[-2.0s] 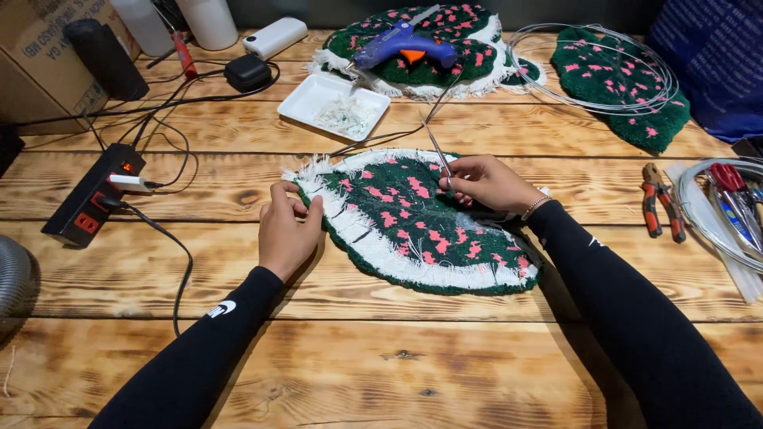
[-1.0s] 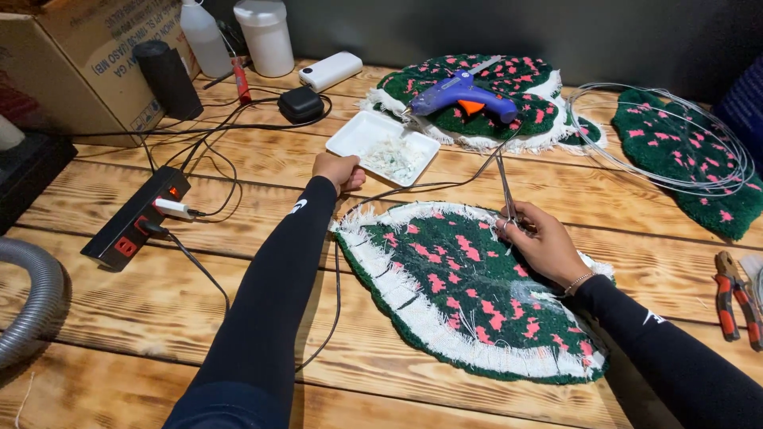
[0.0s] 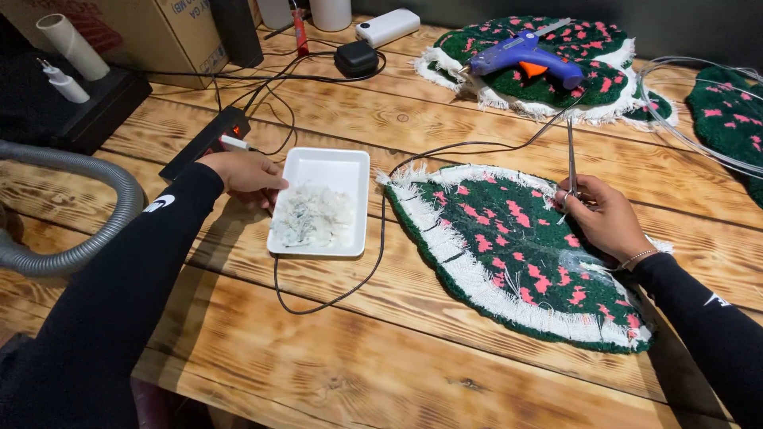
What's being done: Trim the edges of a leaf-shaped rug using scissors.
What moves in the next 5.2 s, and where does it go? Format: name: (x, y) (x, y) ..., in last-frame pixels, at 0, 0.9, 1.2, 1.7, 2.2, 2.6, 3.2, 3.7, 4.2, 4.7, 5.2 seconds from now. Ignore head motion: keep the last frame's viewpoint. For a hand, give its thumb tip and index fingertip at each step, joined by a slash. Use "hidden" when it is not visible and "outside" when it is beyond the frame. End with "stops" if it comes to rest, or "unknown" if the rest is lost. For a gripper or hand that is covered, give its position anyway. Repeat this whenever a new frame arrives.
metal scissors: (571, 170) (607, 196) (620, 253) (647, 292) (674, 256) (755, 255) (751, 260) (732, 261) (704, 260) (638, 235) (617, 237)
green and pink leaf-shaped rug with white fringe: (515, 250) (520, 249) (521, 236) (539, 216) (546, 220) stops
left hand: (285, 184)/(273, 197) (443, 243)/(438, 211) (490, 320)/(526, 278) (513, 305)/(540, 276) (630, 350)/(622, 347) (687, 362)/(677, 357) (718, 363)/(706, 354) (716, 355)/(711, 346) (455, 193)/(451, 191) (344, 190)/(341, 193) (374, 204)/(371, 204)
right hand: (562, 197)/(559, 189) (603, 234)/(607, 218) (631, 295)/(620, 281) (666, 338)/(659, 310) (682, 302)/(673, 297) (735, 284)/(724, 284) (733, 287)/(720, 285) (725, 294)/(712, 286) (695, 293)/(683, 285) (629, 278)/(613, 263) (605, 276)/(594, 263)

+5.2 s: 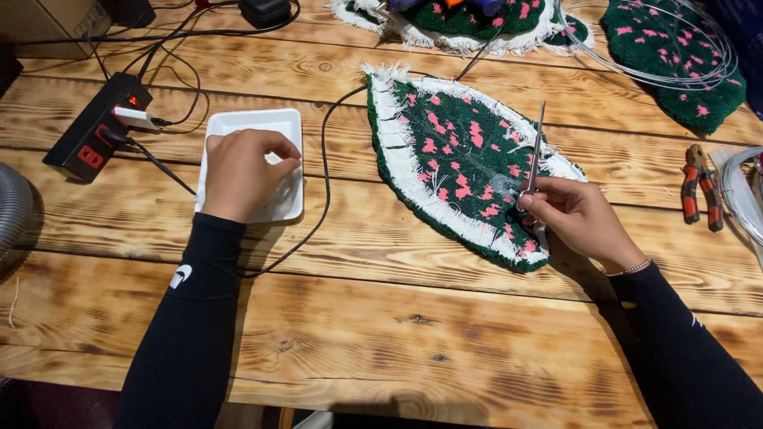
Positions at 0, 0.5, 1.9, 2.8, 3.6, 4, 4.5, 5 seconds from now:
metal scissors: (535, 163) (532, 163) (534, 173) (565, 271) (567, 271) (569, 267) (570, 270) (575, 267)
left hand: (297, 161)/(294, 161) (404, 222)/(400, 220) (486, 226)/(487, 215) (500, 245)/(501, 236) (505, 245)/(496, 238) (509, 239)/(496, 235) (506, 244)/(499, 239) (510, 237)/(500, 233)
right hand: (527, 202)/(518, 191) (525, 203)/(517, 193) (544, 214)/(538, 197) (606, 309)/(585, 281) (607, 302)/(588, 294) (611, 295)/(654, 297) (610, 300)/(607, 303) (617, 292)/(607, 301)

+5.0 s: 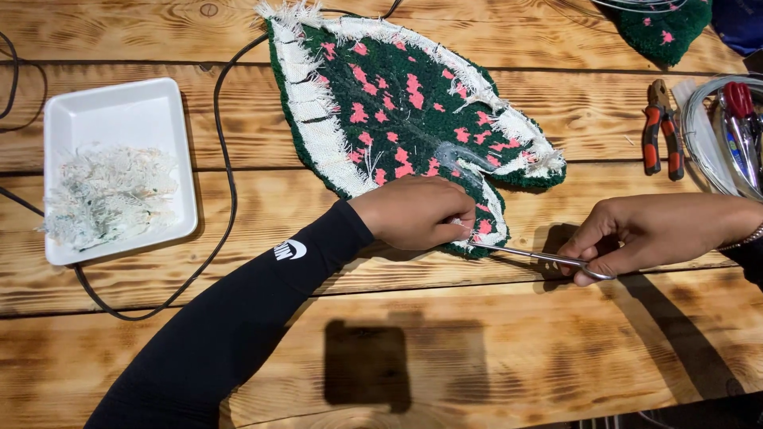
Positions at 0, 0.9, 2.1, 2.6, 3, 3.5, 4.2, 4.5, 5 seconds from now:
right hand: (583, 287)/(572, 290) (589, 296)/(578, 286) (584, 293)/(559, 283) (587, 291)/(586, 293) (578, 298)/(554, 283) (581, 295)/(551, 285) (574, 294)/(553, 286) (576, 296)/(557, 287) (569, 295)/(552, 285)

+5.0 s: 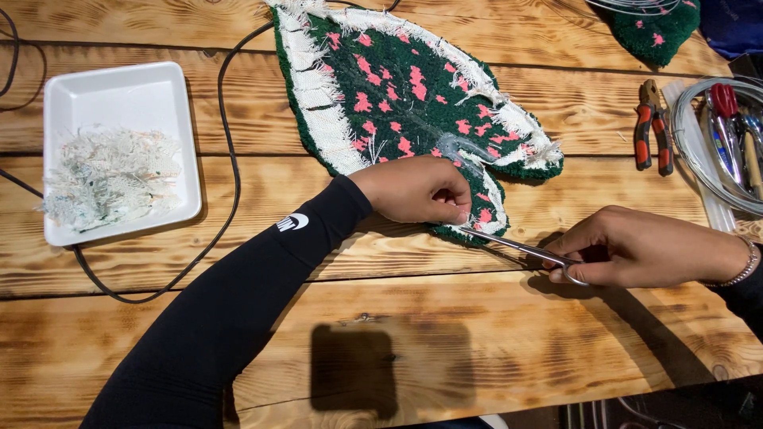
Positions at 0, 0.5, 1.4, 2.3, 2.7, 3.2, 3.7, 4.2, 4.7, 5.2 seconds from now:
right hand: (561, 283)/(544, 274) (566, 283)/(557, 276) (565, 282)/(558, 281) (561, 278)/(538, 272) (565, 275)/(552, 277) (554, 276)/(538, 269) (557, 276)/(543, 277) (550, 273)/(532, 272) (543, 274)/(547, 274) (544, 273)/(535, 271)

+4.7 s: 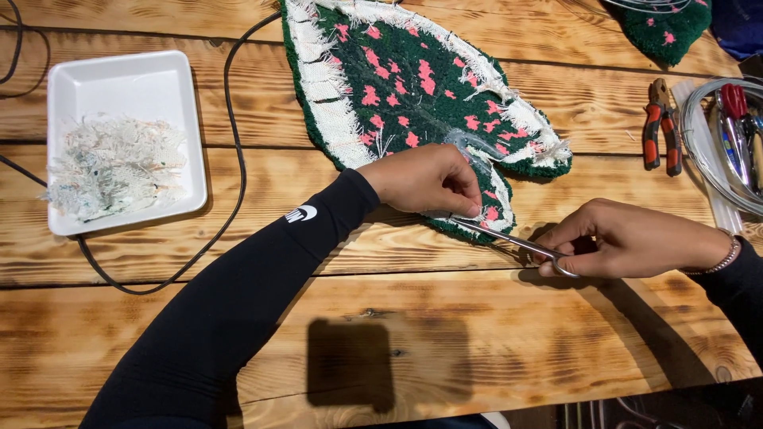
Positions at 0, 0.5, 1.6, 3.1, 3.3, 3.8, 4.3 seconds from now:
metal scissors: (516, 241) (520, 240) (512, 241) (532, 218) (522, 210) (492, 211) (503, 200)
small white fabric scrap: hidden hidden (462, 208) (450, 176) (386, 153) (166, 178) hidden
left hand: (476, 215)/(472, 211) (476, 215)/(475, 211) (448, 217)/(460, 204) (436, 183)/(429, 179) (373, 165)/(366, 160) (166, 151)/(157, 150) (313, 158)/(292, 159)
right hand: (550, 273)/(553, 273) (551, 272)/(542, 269) (546, 272)/(527, 268) (553, 261)/(539, 245) (546, 249)/(522, 229) (514, 248)/(494, 230) (521, 242)/(505, 216)

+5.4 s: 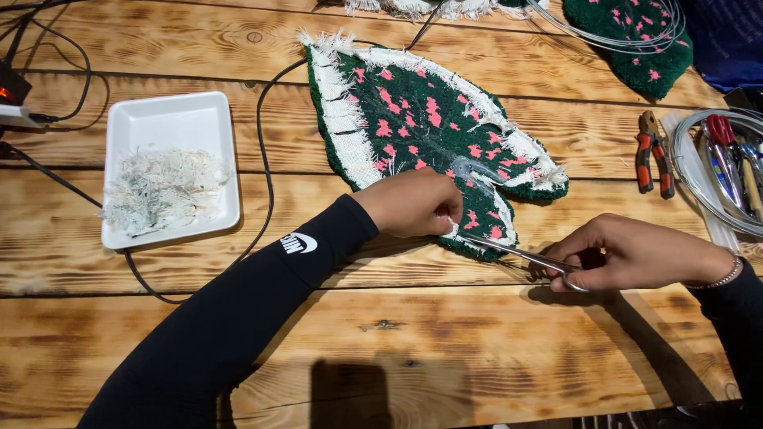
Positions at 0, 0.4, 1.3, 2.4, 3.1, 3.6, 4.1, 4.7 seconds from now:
metal scissors: (525, 255) (521, 255) (518, 249) (523, 245) (521, 245) (519, 244) (525, 244) (516, 239)
left hand: (447, 228)/(450, 219) (455, 232)/(454, 223) (456, 223)/(451, 220) (458, 220)/(452, 217) stops
right hand: (555, 289)/(537, 279) (548, 290)/(528, 273) (552, 282)/(536, 264) (565, 274)/(541, 259) (558, 275)/(542, 260) (552, 274)/(536, 254) (548, 271)/(537, 252) (548, 263)/(526, 245)

